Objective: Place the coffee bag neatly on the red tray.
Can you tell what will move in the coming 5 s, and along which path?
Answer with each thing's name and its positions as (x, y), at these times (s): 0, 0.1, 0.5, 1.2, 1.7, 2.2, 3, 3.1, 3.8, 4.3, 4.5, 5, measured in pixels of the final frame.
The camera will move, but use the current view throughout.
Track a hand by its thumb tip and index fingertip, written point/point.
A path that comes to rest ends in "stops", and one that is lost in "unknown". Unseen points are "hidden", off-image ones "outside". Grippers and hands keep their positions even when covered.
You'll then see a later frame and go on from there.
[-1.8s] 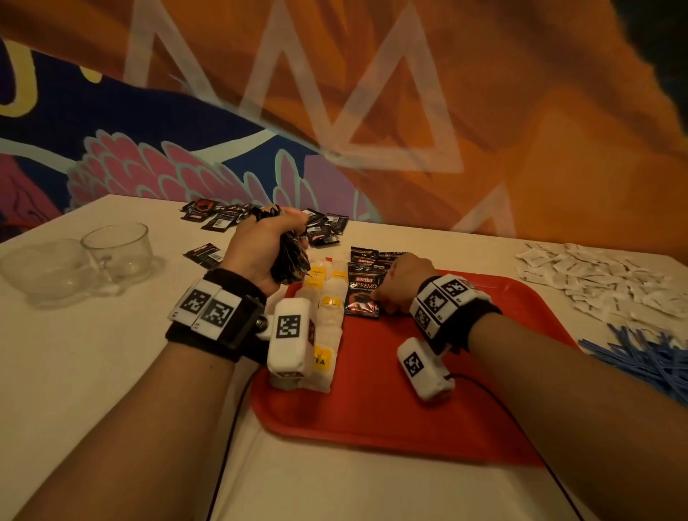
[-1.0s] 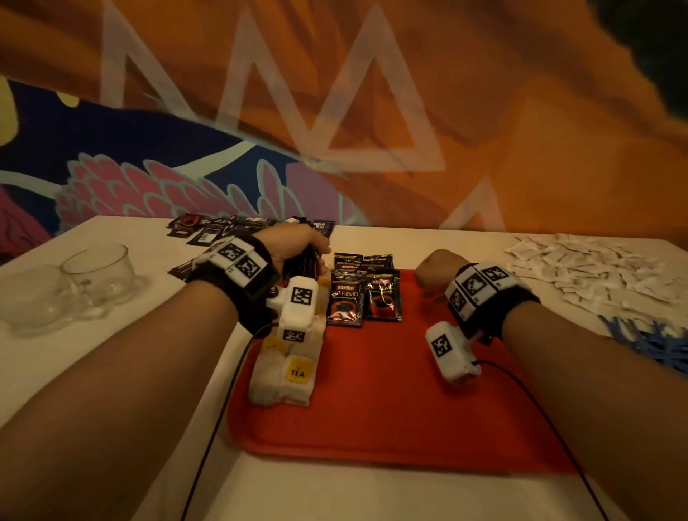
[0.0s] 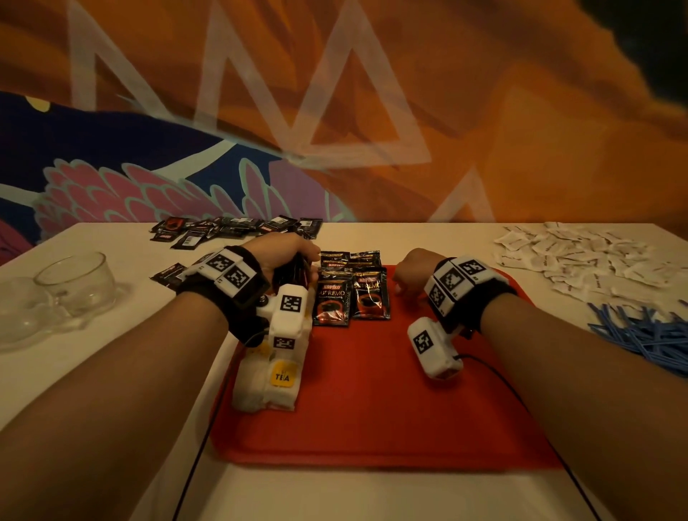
bunch of black coffee sachets: (292, 270) (292, 269) (286, 254) (302, 253) (289, 270) (285, 255) (284, 253) (274, 256) (266, 257) (268, 260) (272, 259) (278, 266)
black and red coffee sachet: hidden hidden hidden (312, 213) (309, 247) (311, 242) (322, 258) (343, 256) (354, 311) stops
left hand: (314, 261)/(319, 253) (314, 260)/(317, 252) (306, 238)/(309, 241) (324, 216)/(333, 225) (311, 221)/(335, 236) (309, 226)/(308, 214) (304, 223)/(305, 220) (286, 217)/(288, 215) (275, 220)/(275, 218) (278, 223)/(279, 223) (279, 224)/(293, 234) (300, 221)/(313, 232)

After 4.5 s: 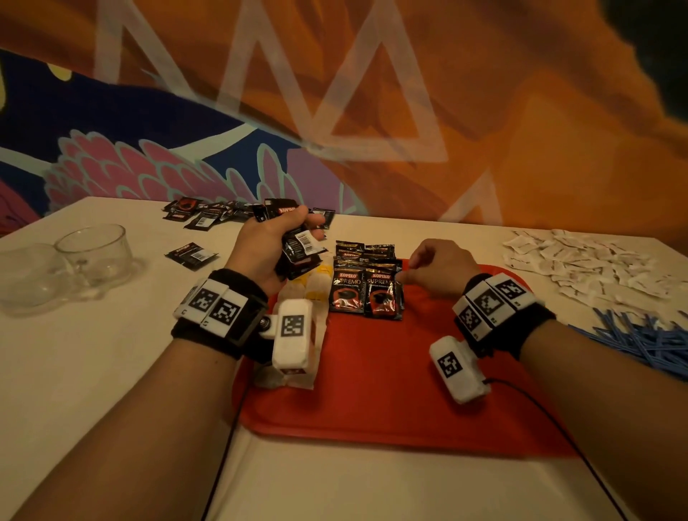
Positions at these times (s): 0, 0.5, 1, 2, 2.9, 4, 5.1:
bunch of black coffee sachets: (297, 242) (307, 247) (312, 245) (286, 244) (276, 244) (301, 252) (303, 237)
black and red coffee sachet: hidden (326, 225) (331, 218) (353, 257) (344, 298) stops
black and red coffee sachet: hidden hidden hidden hidden hidden (336, 216) (342, 241)
left hand: (307, 208)/(320, 218) (334, 204)/(340, 217) (342, 196)/(348, 203) (299, 199)/(304, 207) (283, 203)/(287, 205) (323, 203)/(329, 217) (331, 219)/(333, 206)
right hand: (394, 274)/(408, 267) (317, 240)/(337, 236) (335, 242)/(331, 222) (360, 268)/(373, 280) (349, 300)/(361, 295) (341, 236)/(349, 220) (356, 208)/(348, 201)

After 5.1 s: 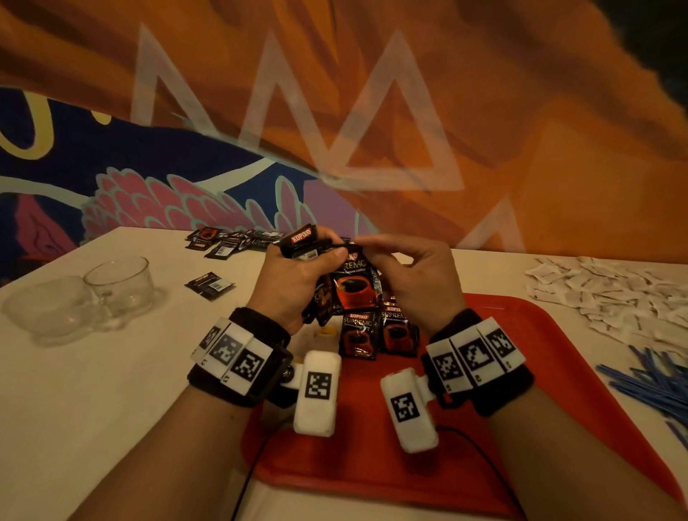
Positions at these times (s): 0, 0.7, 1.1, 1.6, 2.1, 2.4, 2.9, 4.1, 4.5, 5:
bunch of black coffee sachets: (315, 274) (303, 274) (303, 278) (304, 277) (303, 273) (318, 283) (314, 291) (312, 289) (289, 285) (287, 284)
black and red coffee sachet: (353, 279) (394, 334) (388, 347) stops
black and red coffee sachet: hidden hidden hidden hidden hidden (328, 259) (346, 255) (345, 283) (364, 329) (357, 342)
left hand: (343, 255)/(344, 244) (320, 241)/(320, 233) (318, 242)/(317, 232) (317, 246)/(317, 234) (307, 253)/(319, 230) (331, 246)/(341, 248) (322, 220)/(352, 257) (331, 232)/(339, 248) (300, 234)/(311, 245) (297, 238)/(307, 246)
right hand: (368, 245)/(359, 238) (419, 325)/(421, 331) (414, 340)/(417, 343) (417, 322)/(423, 324) (400, 275)/(409, 271) (327, 271)/(351, 259) (371, 248)/(369, 242) (358, 301)/(357, 293) (379, 341)/(386, 340) (362, 353)/(374, 358)

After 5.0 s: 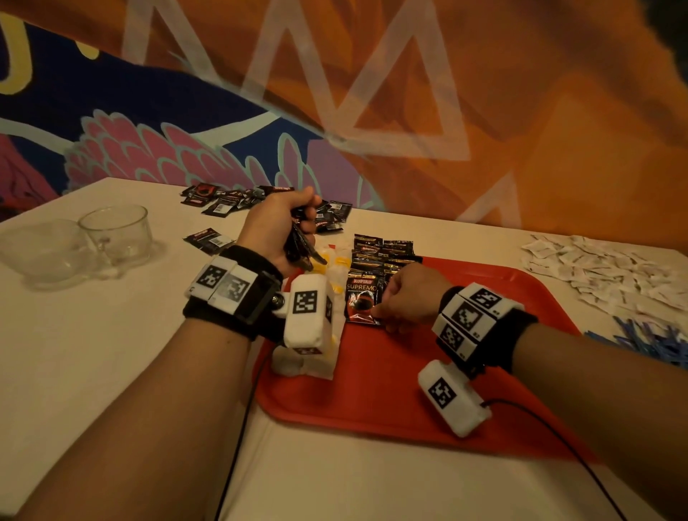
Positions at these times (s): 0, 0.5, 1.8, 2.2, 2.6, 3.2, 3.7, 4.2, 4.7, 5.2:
bunch of black coffee sachets: (298, 238) (306, 238) (316, 231) (322, 242) (320, 239) (318, 246) (316, 244) (317, 243) (321, 240) (334, 243)
black and red coffee sachet: hidden hidden (349, 216) (344, 222) (367, 224) (408, 292) (403, 304) (405, 310) stops
left hand: (310, 192)/(320, 201) (317, 224)/(327, 200) (334, 194)/(337, 197) (341, 195)/(349, 200) (343, 192)/(345, 206) (329, 194)/(346, 210) (327, 193)/(342, 209) (328, 197)/(342, 208) (327, 225)/(344, 203) (340, 222)/(349, 203)
right hand: (368, 310)/(380, 316) (358, 275)/(377, 286) (337, 220)/(347, 211) (347, 238)/(354, 227) (374, 241)/(378, 232) (413, 300)/(421, 291) (412, 313)/(421, 301) (427, 295)/(428, 288) (427, 275)/(424, 287) (413, 243)/(416, 243)

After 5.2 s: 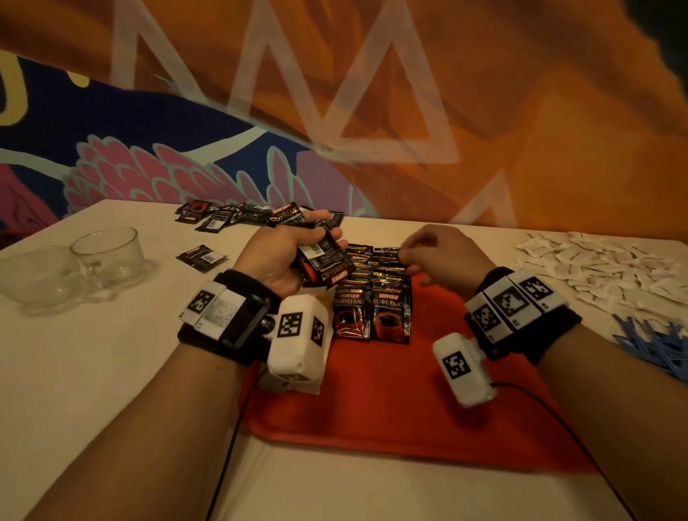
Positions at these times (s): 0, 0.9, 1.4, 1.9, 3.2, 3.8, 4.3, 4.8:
bunch of black coffee sachets: (318, 256) (314, 265) (308, 234) (318, 216) (281, 243) (283, 248) (301, 237) (291, 213)
black and red coffee sachet: hidden (348, 237) (356, 241) (369, 253) (355, 314) (350, 322) stops
black and red coffee sachet: hidden hidden hidden hidden hidden hidden (316, 263) (342, 233)
left hand: (322, 234)/(331, 214) (349, 216)/(353, 228) (343, 210)/(346, 212) (350, 209)/(354, 224) (292, 201)/(293, 207) (292, 204)/(291, 209) (311, 236)/(316, 216) (325, 199)/(326, 204)
right hand: (398, 251)/(401, 251) (373, 228)/(360, 220) (360, 227)/(363, 213) (375, 205)/(353, 219) (365, 312)/(373, 314) (360, 320)/(374, 307) (333, 253)/(351, 277) (341, 251)/(353, 242)

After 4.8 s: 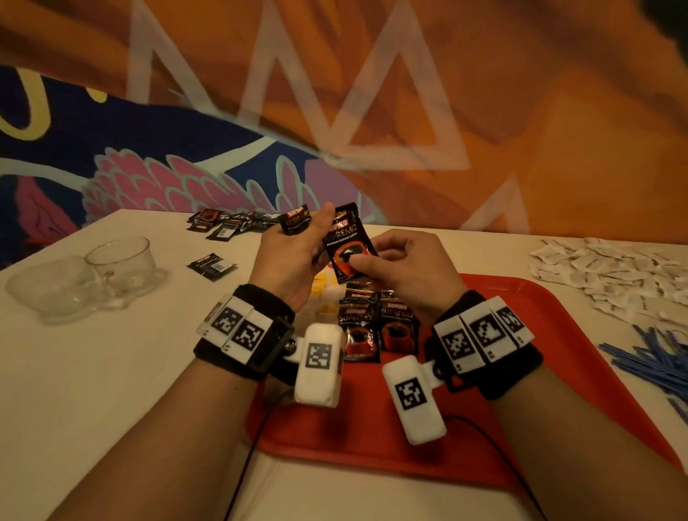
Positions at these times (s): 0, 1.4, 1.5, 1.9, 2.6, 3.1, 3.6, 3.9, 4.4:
bunch of black coffee sachets: (298, 223) (304, 235) (303, 239) (308, 248) (312, 253) (329, 259) hidden hidden hidden
black and red coffee sachet: (348, 244) (379, 288) (394, 306) (401, 333) stops
black and red coffee sachet: hidden hidden hidden hidden hidden (334, 240) (371, 243) (372, 240) (366, 249)
left hand: (331, 209)/(333, 214) (320, 199)/(329, 226) (317, 201)/(326, 224) (318, 205)/(327, 226) (320, 205)/(333, 230) (302, 192)/(365, 240) (356, 233)/(356, 240) (343, 227)/(360, 212) (360, 233)/(368, 223)
right hand: (348, 261)/(360, 252) (385, 306)/(392, 305) (398, 325)/(408, 316) (411, 351)/(421, 336) (405, 329)/(424, 316) (344, 247)/(354, 242) (368, 248)/(369, 232) (374, 252)/(371, 229) (364, 257)/(364, 239)

